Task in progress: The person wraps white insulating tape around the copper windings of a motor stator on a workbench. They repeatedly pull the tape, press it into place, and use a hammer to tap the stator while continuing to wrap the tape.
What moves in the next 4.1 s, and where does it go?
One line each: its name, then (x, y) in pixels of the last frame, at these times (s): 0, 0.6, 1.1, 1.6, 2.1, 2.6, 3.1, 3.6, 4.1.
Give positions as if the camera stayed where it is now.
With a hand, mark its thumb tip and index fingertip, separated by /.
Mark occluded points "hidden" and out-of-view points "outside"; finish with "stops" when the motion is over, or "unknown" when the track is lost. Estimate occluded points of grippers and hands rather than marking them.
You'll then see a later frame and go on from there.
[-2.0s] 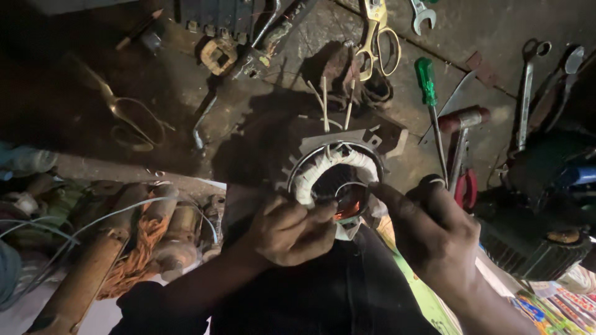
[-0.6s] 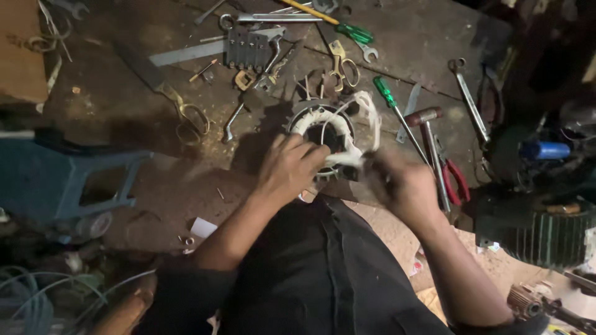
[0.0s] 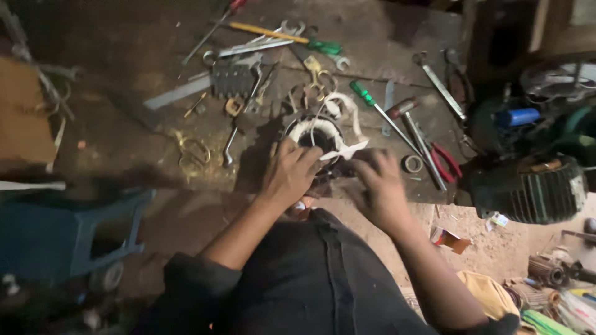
white insulating tape strip: (346, 149) (333, 179) (337, 185) (329, 174) (330, 175) (311, 201) (324, 185) (337, 198) (341, 213)
left hand: (318, 163)/(318, 157) (323, 162)/(322, 150) (324, 166)/(323, 154) (311, 177)/(314, 165) (318, 175)/(317, 163) (325, 166)/(318, 158) (324, 162)/(324, 151) (306, 183)/(314, 186) (284, 158)/(308, 172)
right hand: (347, 185)/(351, 173) (357, 219)/(348, 206) (353, 203)/(362, 196) (329, 176)/(342, 168) (339, 170)/(349, 161) (317, 236)/(317, 224) (307, 253)/(304, 247) (360, 264)/(359, 260) (416, 132)/(416, 100)

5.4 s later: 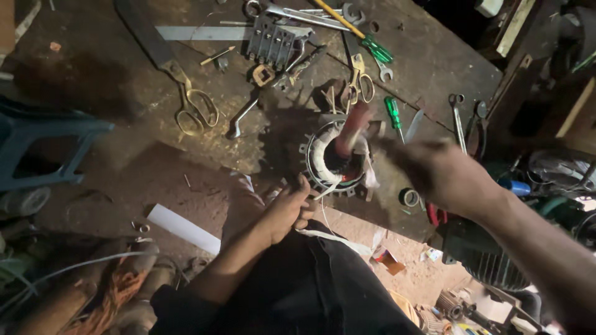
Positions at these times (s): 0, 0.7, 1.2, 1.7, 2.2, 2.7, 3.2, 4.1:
white insulating tape strip: (321, 233) (320, 224) (325, 228) (310, 224) (284, 216) (326, 226) (332, 229) (332, 211)
red-headed hammer with metal handle: (377, 141) (436, 148) (419, 163) stops
left hand: (305, 177)/(317, 194) (301, 164)/(301, 169) (310, 163)/(297, 143) (326, 147)/(317, 123) (314, 157)/(302, 153) (315, 221)/(325, 212) (320, 231)/(334, 226) (321, 203)/(331, 190)
right hand: (401, 172)/(395, 163) (441, 177)/(445, 147) (410, 133)/(413, 108) (390, 150)/(408, 126) (341, 162)/(347, 141) (327, 269)/(326, 259) (336, 218)/(336, 205) (340, 208)/(342, 195)

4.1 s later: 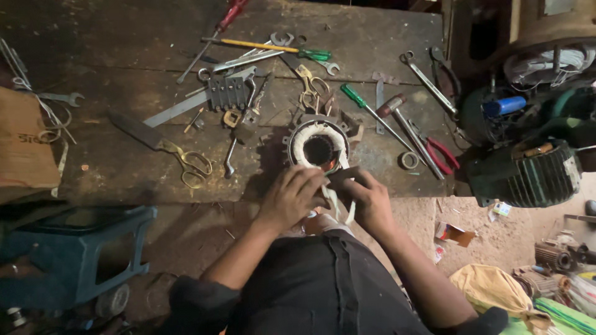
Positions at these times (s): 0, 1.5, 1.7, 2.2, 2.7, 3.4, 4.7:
white insulating tape strip: (333, 200) (370, 149) (359, 141) (352, 147) (365, 157) (352, 171) (340, 147)
left hand: (320, 198)/(322, 182) (317, 170)/(322, 164) (312, 170)/(316, 162) (316, 167)/(319, 159) (324, 169)/(325, 160) (333, 187)/(334, 180) (324, 162)/(317, 154)
right hand: (341, 195)/(335, 183) (516, 148)/(515, 145) (476, 132)/(469, 122) (317, 65)/(330, 49) (380, 98)/(383, 94) (362, 148)/(351, 134) (350, 192)/(353, 180)

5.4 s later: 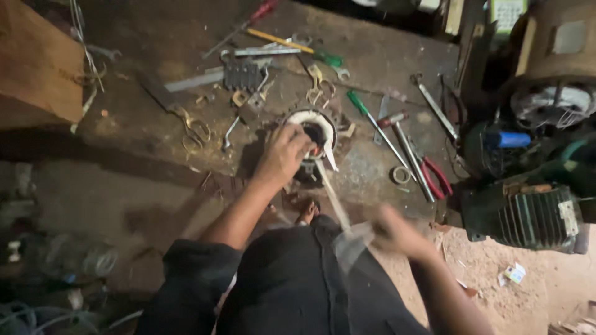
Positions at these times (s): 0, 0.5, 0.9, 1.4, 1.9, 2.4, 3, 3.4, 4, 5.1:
white insulating tape strip: (335, 205) (296, 211) (317, 204) (296, 184) (297, 191) (308, 185) (307, 190) (285, 174) (266, 190) (300, 188)
red-headed hammer with metal handle: (402, 143) (402, 143) (402, 143) (400, 132) (361, 174) (355, 139) (341, 157) (401, 132) (385, 144) (385, 144)
left hand: (318, 142)/(314, 136) (313, 157)/(307, 151) (304, 172)/(312, 175) (284, 147)/(293, 167) (290, 156)/(296, 172) (295, 171)/(302, 184) (297, 176)/(300, 188) (280, 153)/(285, 165) (275, 134)/(273, 154) (286, 214)/(299, 210)
right hand: (348, 216)/(347, 205) (297, 223)/(295, 214) (316, 240)/(304, 218) (395, 129)/(399, 116) (370, 186)/(354, 170) (366, 138)/(349, 117) (350, 163)/(341, 148) (403, 145)/(398, 126) (306, 161)/(306, 148) (317, 188)/(311, 193)

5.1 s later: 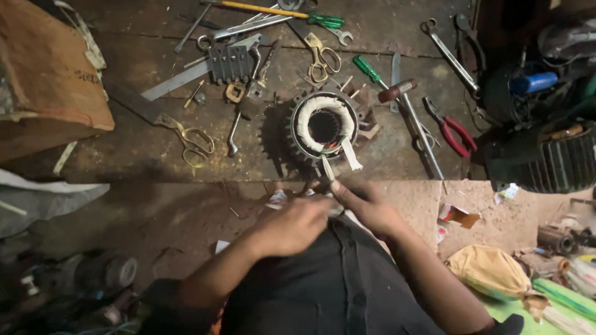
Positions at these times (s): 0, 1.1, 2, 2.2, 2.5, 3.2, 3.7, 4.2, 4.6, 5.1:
white insulating tape strip: (331, 181) (333, 185) (351, 169) (350, 165) (333, 144) (405, 151) (382, 140) (341, 147) (345, 157) (346, 160)
left hand: (324, 214)/(335, 205) (322, 176)/(324, 164) (325, 165)/(332, 157) (325, 160)/(325, 152) (313, 151)/(320, 128) (325, 144)/(328, 140) (324, 147)/(328, 135) (322, 154)/(329, 142) (335, 173)/(337, 165) (337, 172)/(338, 165)
right hand: (348, 178)/(340, 182) (337, 185)/(335, 171) (348, 167)/(351, 156) (347, 162)/(350, 151) (348, 145)/(337, 126) (480, 150)/(485, 139) (424, 112)/(424, 102) (360, 141)/(354, 128) (369, 135)/(355, 119) (368, 144)/(368, 137)

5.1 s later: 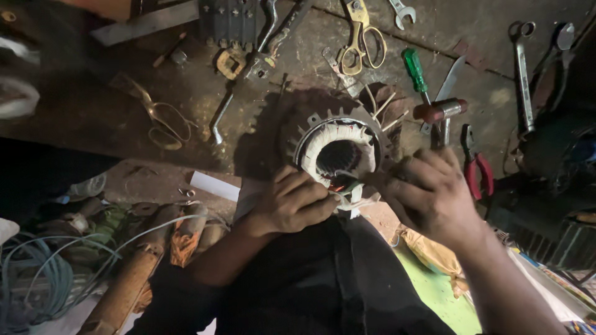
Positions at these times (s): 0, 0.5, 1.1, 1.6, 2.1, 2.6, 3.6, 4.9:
white insulating tape strip: (349, 200) (349, 199) (350, 205) (357, 190) (350, 178) (340, 174) (344, 179) (354, 200)
left hand: (334, 206)/(338, 202) (335, 206)/(336, 201) (332, 197)/(336, 190) (331, 174)/(329, 170) (338, 172)/(337, 163) (331, 176)/(335, 164) (329, 168)/(335, 160) (338, 200)/(342, 204)
right hand: (381, 190)/(384, 185) (364, 185)/(341, 169) (342, 175)/(331, 164) (349, 163)/(341, 153) (342, 145)/(331, 134) (350, 136)/(329, 117) (370, 179)/(359, 162) (371, 182)/(354, 164)

